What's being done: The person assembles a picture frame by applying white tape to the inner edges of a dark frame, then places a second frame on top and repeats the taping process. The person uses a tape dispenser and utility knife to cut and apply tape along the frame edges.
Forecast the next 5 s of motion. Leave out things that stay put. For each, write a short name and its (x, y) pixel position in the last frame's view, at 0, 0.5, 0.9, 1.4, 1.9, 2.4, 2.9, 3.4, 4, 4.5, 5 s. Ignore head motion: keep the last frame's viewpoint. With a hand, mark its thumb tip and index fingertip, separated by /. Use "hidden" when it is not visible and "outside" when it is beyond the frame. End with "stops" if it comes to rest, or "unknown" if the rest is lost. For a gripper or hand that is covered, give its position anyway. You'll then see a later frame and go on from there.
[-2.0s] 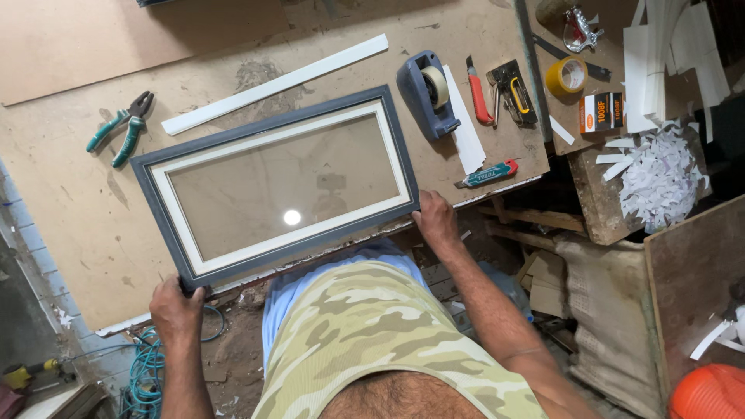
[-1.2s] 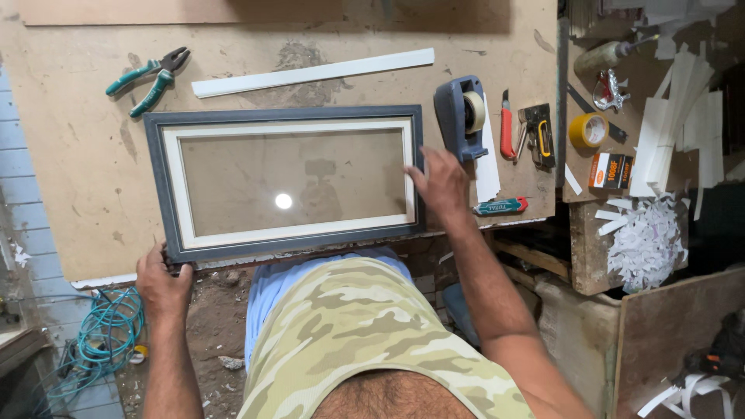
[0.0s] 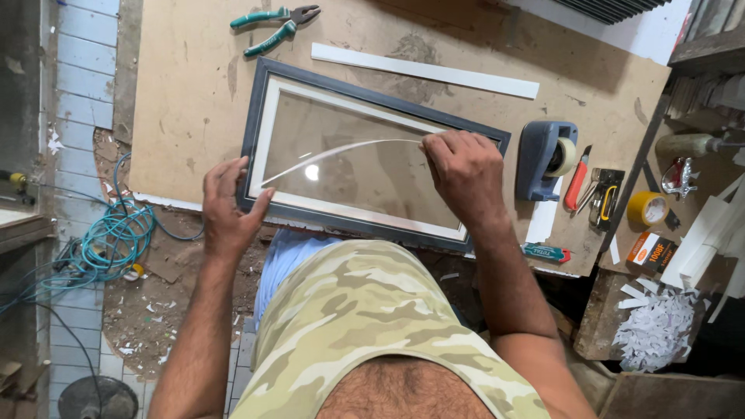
long white strip: (370, 142) (371, 199) (367, 204) (370, 207) (369, 213) (376, 213) (384, 215) (381, 216) stops
long white strip: hidden hidden hidden hidden hidden hidden hidden hidden hidden (456, 75) (479, 82)
left hand: (271, 192)/(244, 157) (300, 201)/(286, 170) (303, 208)/(289, 181) (272, 199)/(276, 185) (270, 201)/(270, 195) (278, 201)/(288, 186) (278, 211)/(286, 199) (284, 211)/(288, 200) (267, 207)/(268, 190) (366, 98)/(369, 70) (393, 74)/(395, 62)
right hand: (423, 148)/(430, 149) (379, 205)/(387, 194) (463, 235)/(478, 224) (471, 238)/(480, 227) (473, 241)/(479, 233) (475, 246)/(484, 241) (474, 256)/(485, 247) (464, 266)/(480, 246) (470, 253)/(483, 241) (473, 256)/(518, 247) (477, 280)/(510, 277)

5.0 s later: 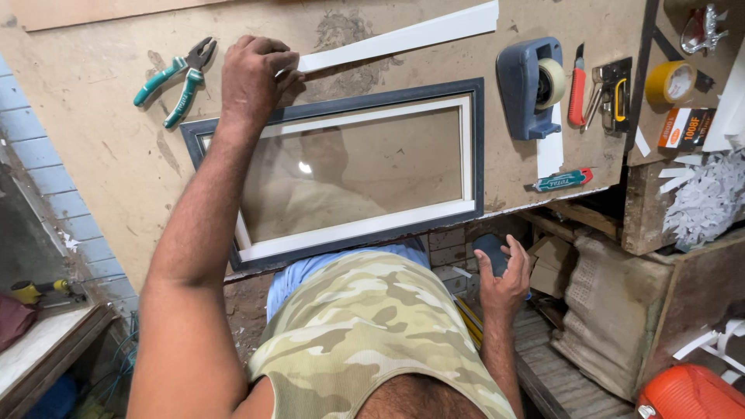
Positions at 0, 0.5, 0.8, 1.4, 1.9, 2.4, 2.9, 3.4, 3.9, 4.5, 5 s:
long white strip: (396, 41) (458, 89) (386, 163) (309, 139) (321, 116) (318, 108) stops
short white strip: hidden hidden hidden hidden hidden hidden (544, 102) (559, 101) (471, 152) (462, 149) (465, 148)
left hand: (299, 73)/(294, 60) (327, 172)/(321, 177) (303, 212)/(302, 213) (241, 167)/(239, 145) (227, 173)/(205, 154) (222, 177)/(182, 154) (232, 222)/(190, 213) (280, 227)/(254, 211) (485, 166)/(476, 153) (456, 169)/(459, 147) (457, 176)/(462, 149)
right hand: (476, 253)/(510, 237) (390, 201)/(389, 180) (401, 155)/(397, 150) (438, 137)/(447, 122) (416, 138)/(444, 105) (442, 146)/(469, 120) (530, 145)/(551, 141) (553, 133)/(555, 134) (491, 200)/(502, 189) (462, 176)/(474, 163) (486, 158)/(497, 153)

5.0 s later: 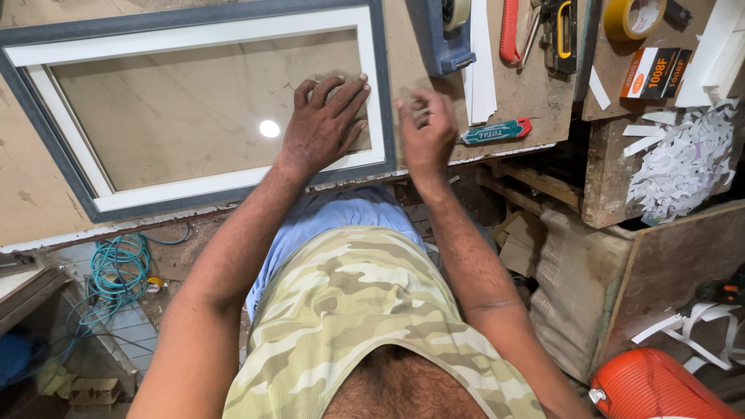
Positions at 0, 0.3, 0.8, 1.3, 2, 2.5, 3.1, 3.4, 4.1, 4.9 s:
short white strip: (370, 87) (369, 86) (368, 85) (368, 86) (366, 87) (366, 85) (363, 83) (366, 82) (355, 87) (355, 87)
piece of clear tape: hidden hidden (459, 39) (463, 62) (401, 152) (378, 161) (369, 156) (367, 156) hidden hidden
piece of clear tape: hidden hidden hidden hidden hidden hidden hidden hidden (448, 34) (447, 65)
left hand: (363, 123)/(363, 89) (362, 123)/(362, 89) (360, 122)/(361, 90) (359, 128)/(362, 90) (355, 159)/(359, 92) (354, 159)/(358, 92) (351, 158)/(356, 91) (352, 154)/(357, 88) (364, 131)/(354, 90) (366, 113)/(355, 92)
right hand: (399, 101)/(413, 95) (465, 47)/(465, 51) (469, 43)/(463, 49) (455, 64)/(459, 66) (406, 146)/(402, 146) (374, 158)/(388, 141) (367, 154)/(388, 133) (368, 161)/(387, 140) (447, 44)/(445, 45) (444, 68)/(447, 68)

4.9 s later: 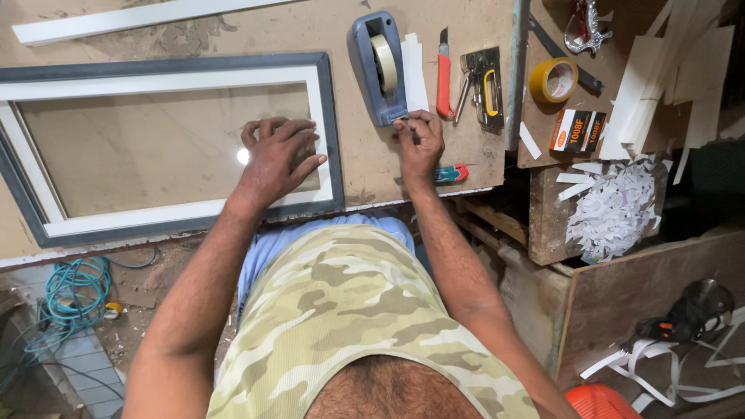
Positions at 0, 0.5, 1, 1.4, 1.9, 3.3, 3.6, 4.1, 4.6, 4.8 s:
short white strip: hidden hidden hidden hidden hidden (407, 90) (416, 103) (418, 107) (428, 110) (429, 103)
piece of clear tape: (399, 120) (403, 141) (311, 141) (294, 109) (292, 90) hidden hidden hidden hidden hidden
left hand: (323, 159)/(315, 141) (315, 150)/(310, 136) (306, 141)/(302, 134) (289, 109)/(291, 106) (299, 109)/(277, 91) (301, 108)/(294, 79) (307, 112)/(299, 68) (306, 110)/(297, 66) (307, 105)/(287, 63) (327, 120)/(318, 89)
right hand: (395, 122)/(399, 121) (400, 142)/(413, 149) (306, 158)/(312, 132) (297, 107)/(300, 105) (298, 76)/(299, 76) (401, 135)/(415, 130) (408, 151)/(424, 149) (413, 153)/(433, 146) (437, 145)/(443, 143) (429, 144)/(427, 143)

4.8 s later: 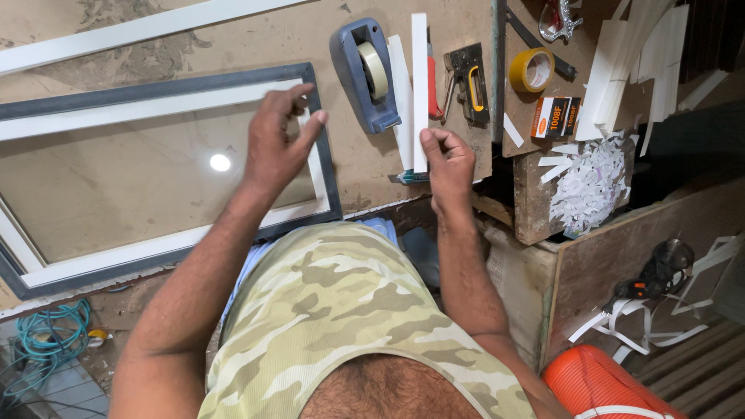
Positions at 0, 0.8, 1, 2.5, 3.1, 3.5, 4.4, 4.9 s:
short white strip: (419, 93) (254, 177) (209, 200) (18, 215) (11, 216) stops
piece of clear tape: hidden (379, 96) (380, 121) (253, 280) (168, 302) (92, 301) (60, 288) (72, 286)
left hand: (323, 119)/(310, 88) (255, 187)/(242, 163) (214, 208)/(197, 185) (58, 246)/(33, 213) (59, 252)/(29, 214) (63, 255)/(30, 211) (74, 267)/(36, 208) (72, 268)/(36, 209)
right hand: (423, 133)/(420, 133) (384, 105)/(379, 113) (381, 124)/(377, 127) (251, 291)/(263, 293) (167, 314)/(177, 305) (96, 316)/(102, 307) (81, 308)/(68, 292) (82, 293)/(81, 285)

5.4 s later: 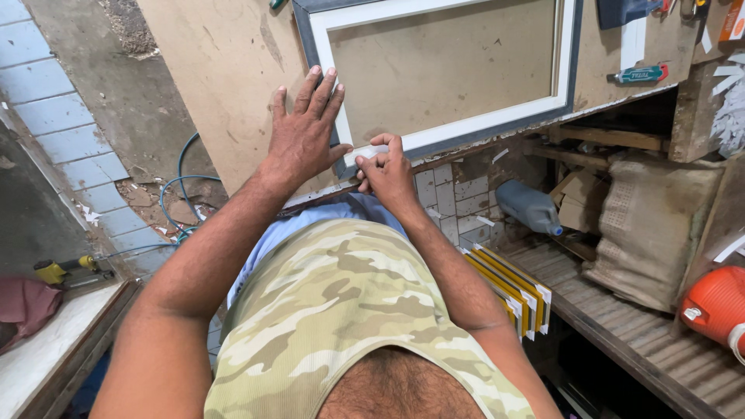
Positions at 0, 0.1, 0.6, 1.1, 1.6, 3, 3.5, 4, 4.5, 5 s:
piece of clear tape: hidden hidden hidden hidden hidden (635, 11) (533, 53) (416, 54) (378, 26) (340, 31)
left hand: (349, 152)/(339, 91) (349, 153)/(339, 91) (351, 152)/(343, 90) (356, 157)/(336, 90) (365, 154)/(328, 76) (350, 149)/(324, 140) (540, 61)/(526, 44) (410, 51)/(404, 52) (382, 60)/(357, 43) (386, 64)/(342, 38)
right hand: (360, 158)/(374, 144) (357, 157)/(374, 144) (354, 160)/(370, 140) (389, 161)/(420, 137) (645, 24)/(673, 17) (633, 13)/(639, 14) (526, 90)/(528, 53) (427, 65)/(417, 26) (382, 16)/(383, 12) (337, 18)/(338, 10)

